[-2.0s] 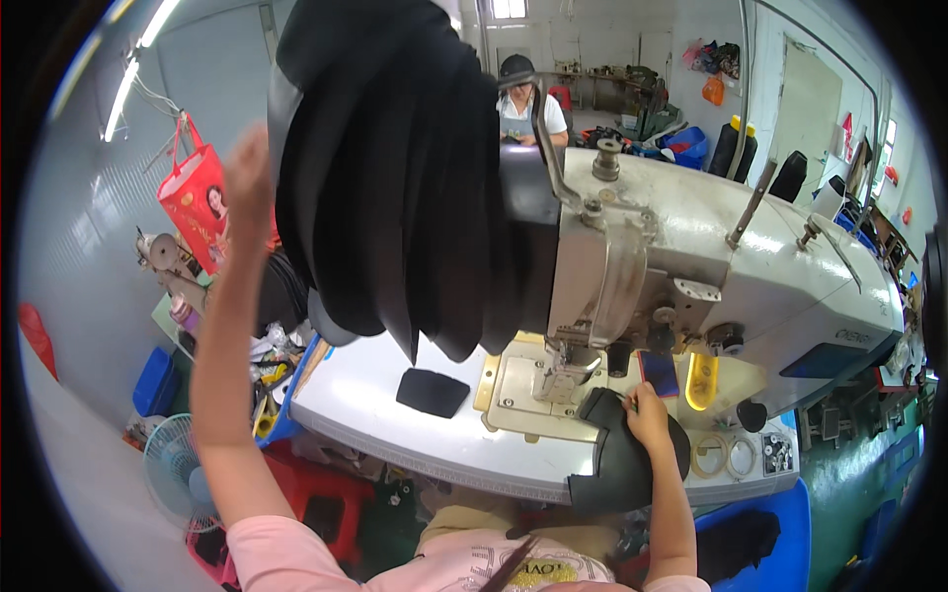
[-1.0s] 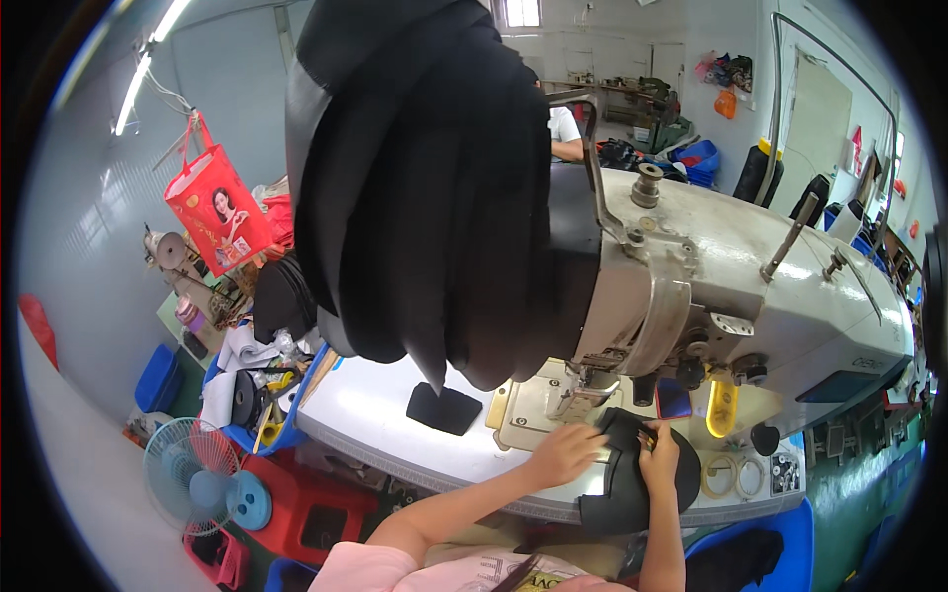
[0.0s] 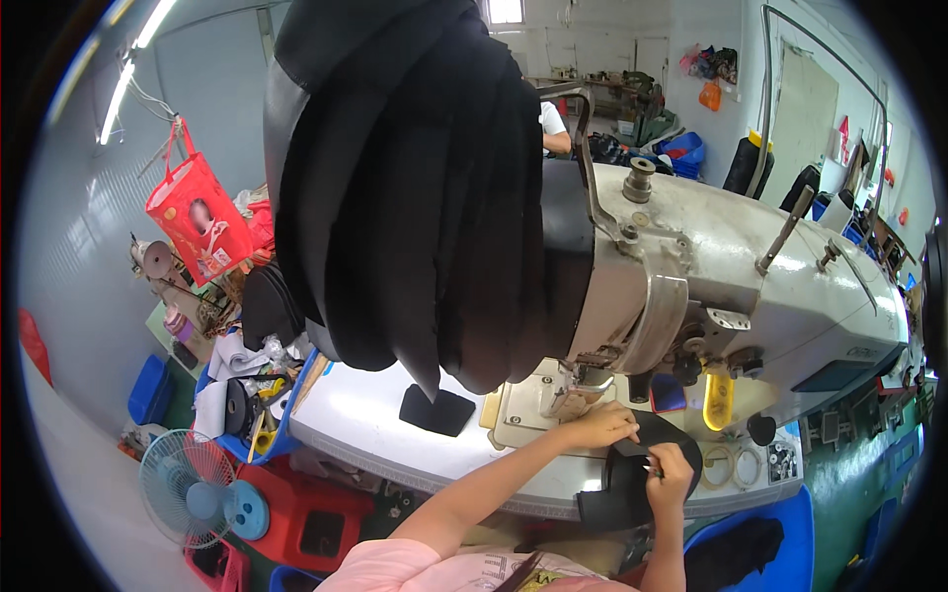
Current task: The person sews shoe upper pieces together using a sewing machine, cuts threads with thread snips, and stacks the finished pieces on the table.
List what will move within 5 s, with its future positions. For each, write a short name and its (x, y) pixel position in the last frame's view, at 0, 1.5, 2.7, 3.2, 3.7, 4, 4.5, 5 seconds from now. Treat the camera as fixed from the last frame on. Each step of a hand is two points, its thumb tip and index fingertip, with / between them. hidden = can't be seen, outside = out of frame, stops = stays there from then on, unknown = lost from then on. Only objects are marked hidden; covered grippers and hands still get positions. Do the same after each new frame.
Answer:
metal thread snips: (653, 466) (637, 413) hidden hidden (588, 445) (594, 447) (593, 450) (582, 458)
black U-shaped shoe upper piece: (630, 466) (612, 432) (605, 434) (605, 435) (586, 409) (584, 402) (585, 400) (584, 386)
small black shoe tongue piece: (437, 410) (443, 412) (546, 401) (541, 400) (557, 397) (555, 389) (554, 384) (548, 384)
left hand: (633, 432)/(633, 439) (442, 404)/(446, 394) (563, 380)/(558, 369) (560, 376)/(556, 364) (550, 416)/(552, 382) (549, 413)/(557, 402) (549, 413)/(557, 408) (552, 383)/(554, 382)
right hand: (656, 461)/(654, 449) (631, 413)/(616, 390) (607, 410)/(618, 389) (618, 408)/(622, 384) (579, 432)/(588, 398) (605, 420)/(594, 408) (607, 423)/(595, 405) (616, 402)/(598, 376)

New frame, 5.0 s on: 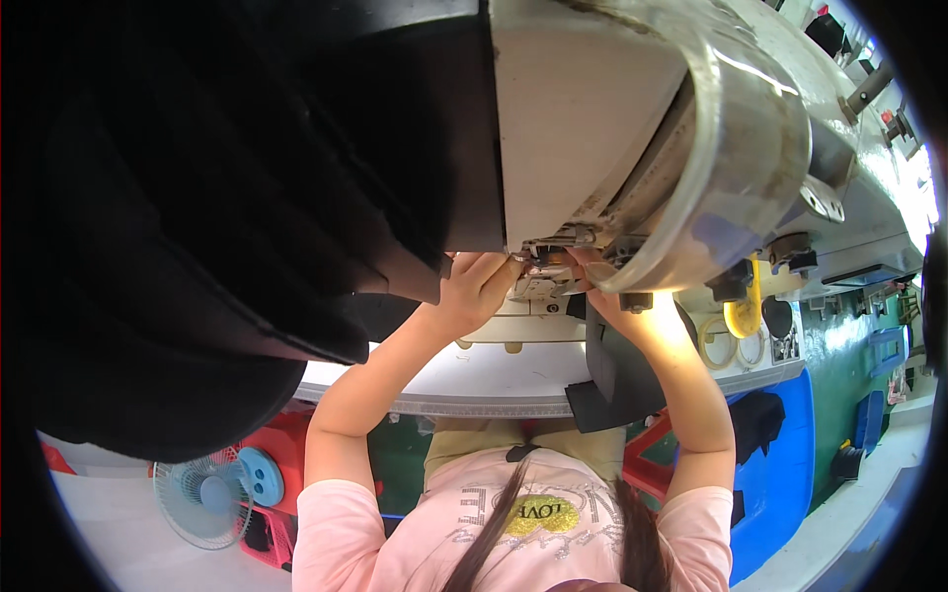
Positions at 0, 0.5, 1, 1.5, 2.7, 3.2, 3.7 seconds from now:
metal thread snips: (564, 352) (552, 359) (560, 291) (572, 340) (574, 335) (574, 332) (584, 350)
black U-shaped shoe upper piece: (554, 260) (588, 283) (549, 296) (539, 291) (536, 283) (534, 279) (549, 280)
left hand: (512, 264)/(513, 263) (486, 279)/(498, 265) (499, 300)/(497, 289) (524, 265)/(513, 239) (513, 232)/(500, 222) (508, 228)/(495, 216) (514, 281)/(509, 254)
right hand: (597, 274)/(569, 246) (566, 353)/(546, 324) (564, 290)/(553, 255) (586, 315)/(565, 284) (586, 312)/(567, 274) (587, 312)/(565, 270) (590, 322)/(569, 292)

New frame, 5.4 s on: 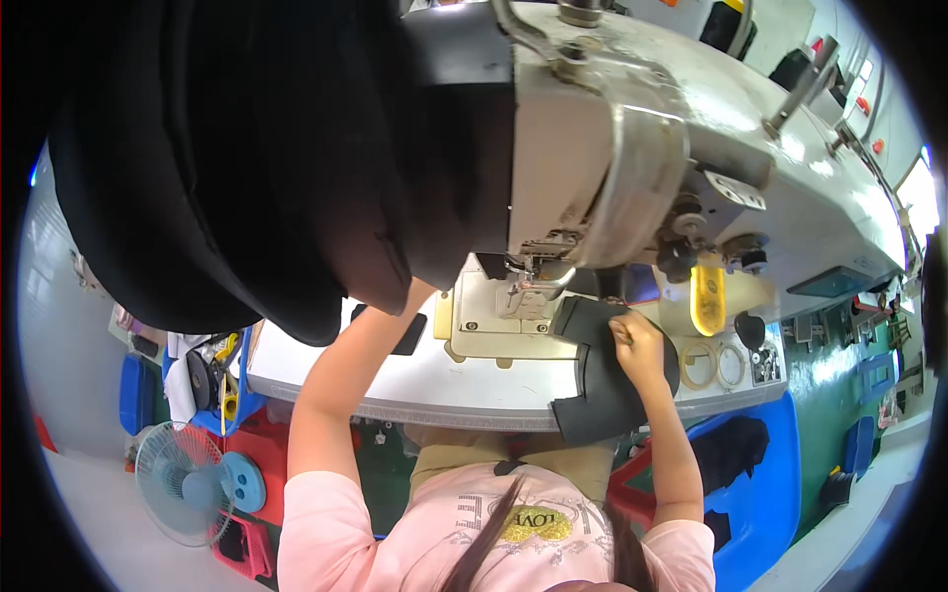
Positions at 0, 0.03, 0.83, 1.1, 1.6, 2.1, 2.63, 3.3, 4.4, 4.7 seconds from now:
metal thread snips: (621, 332) (617, 331) (605, 312) (602, 309) (590, 316) (591, 315) (601, 319) stops
black U-shaped shoe upper piece: (493, 266) (490, 266) hidden outside hidden hidden hidden hidden hidden hidden
right hand: (618, 328)/(615, 323) (615, 328)/(613, 320) (601, 313)/(607, 309) (600, 312)/(606, 305) (591, 319)/(600, 312) (591, 321)/(600, 315) (600, 320)/(607, 316) stops

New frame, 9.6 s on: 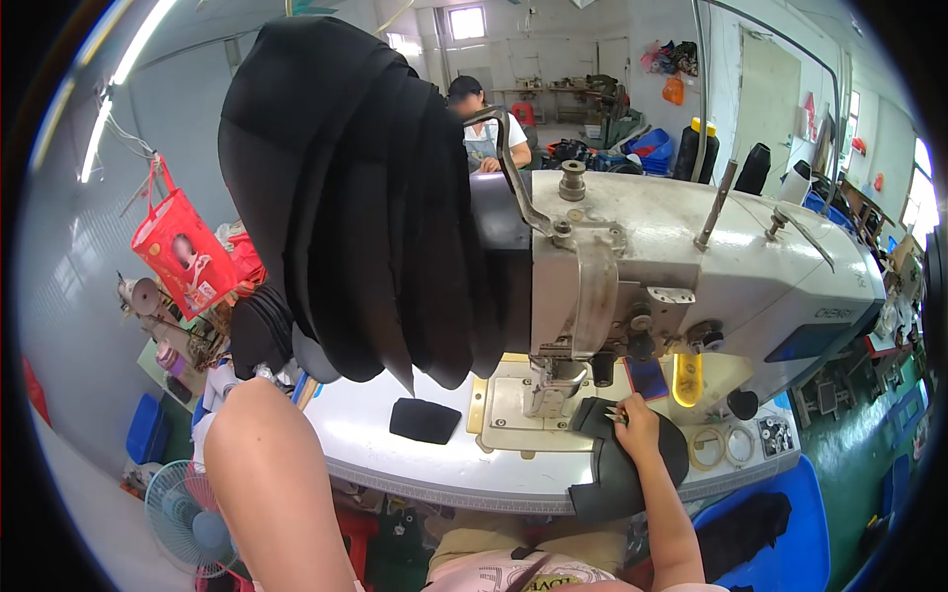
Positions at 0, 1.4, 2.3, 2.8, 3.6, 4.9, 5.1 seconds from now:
stack of sewn black shoe uppers: (355, 200) (355, 200) (355, 200) (355, 200) (355, 200) (378, 257) (375, 255)
left hand: outside outside outside outside (465, 466)/(484, 448) (447, 151)/(433, 67) (407, 147)/(424, 76)

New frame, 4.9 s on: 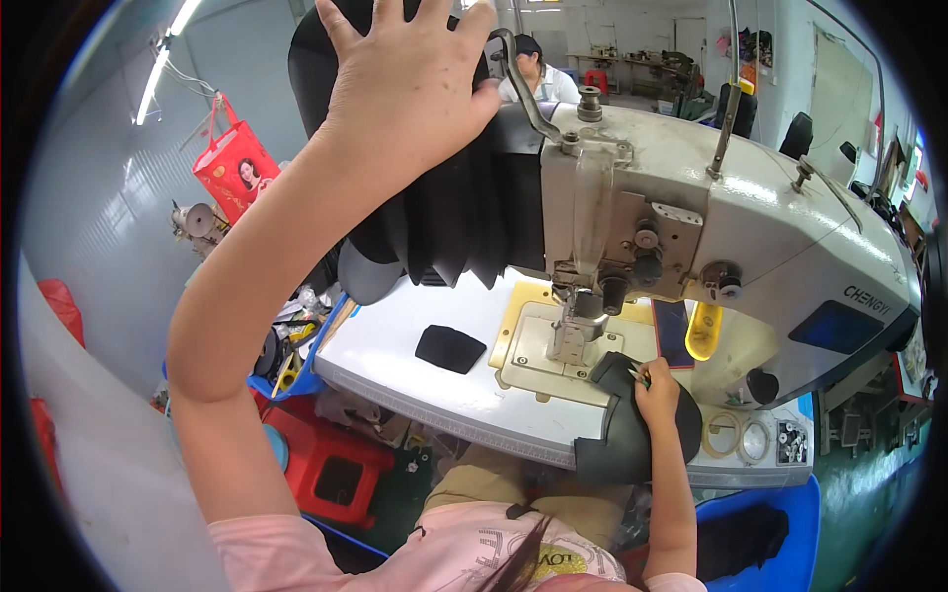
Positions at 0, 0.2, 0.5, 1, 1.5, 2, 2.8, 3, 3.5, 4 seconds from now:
metal thread snips: (640, 374) (640, 375) (640, 378) (644, 380) (653, 384) (660, 387) stops
stack of sewn black shoe uppers: (407, 155) (405, 154) (398, 166) (305, 252) (359, 358) (365, 367) (344, 311) (350, 307) (354, 294) (346, 296)
left hand: (477, 74)/(466, 5) (441, 69)/(459, 13) (382, 31)/(414, 2) (261, 170)/(301, 122) (349, 331)/(351, 290) (354, 350)/(362, 294) (326, 273)/(338, 260) (331, 268)/(343, 258) (340, 255)/(349, 244) (356, 291)/(344, 263)
right hand: (640, 379)/(644, 373) (639, 381)/(642, 375) (640, 382)/(643, 376) (642, 383)/(645, 376) (652, 386)/(653, 377) (660, 390)/(659, 378) (663, 392)/(662, 382) stops

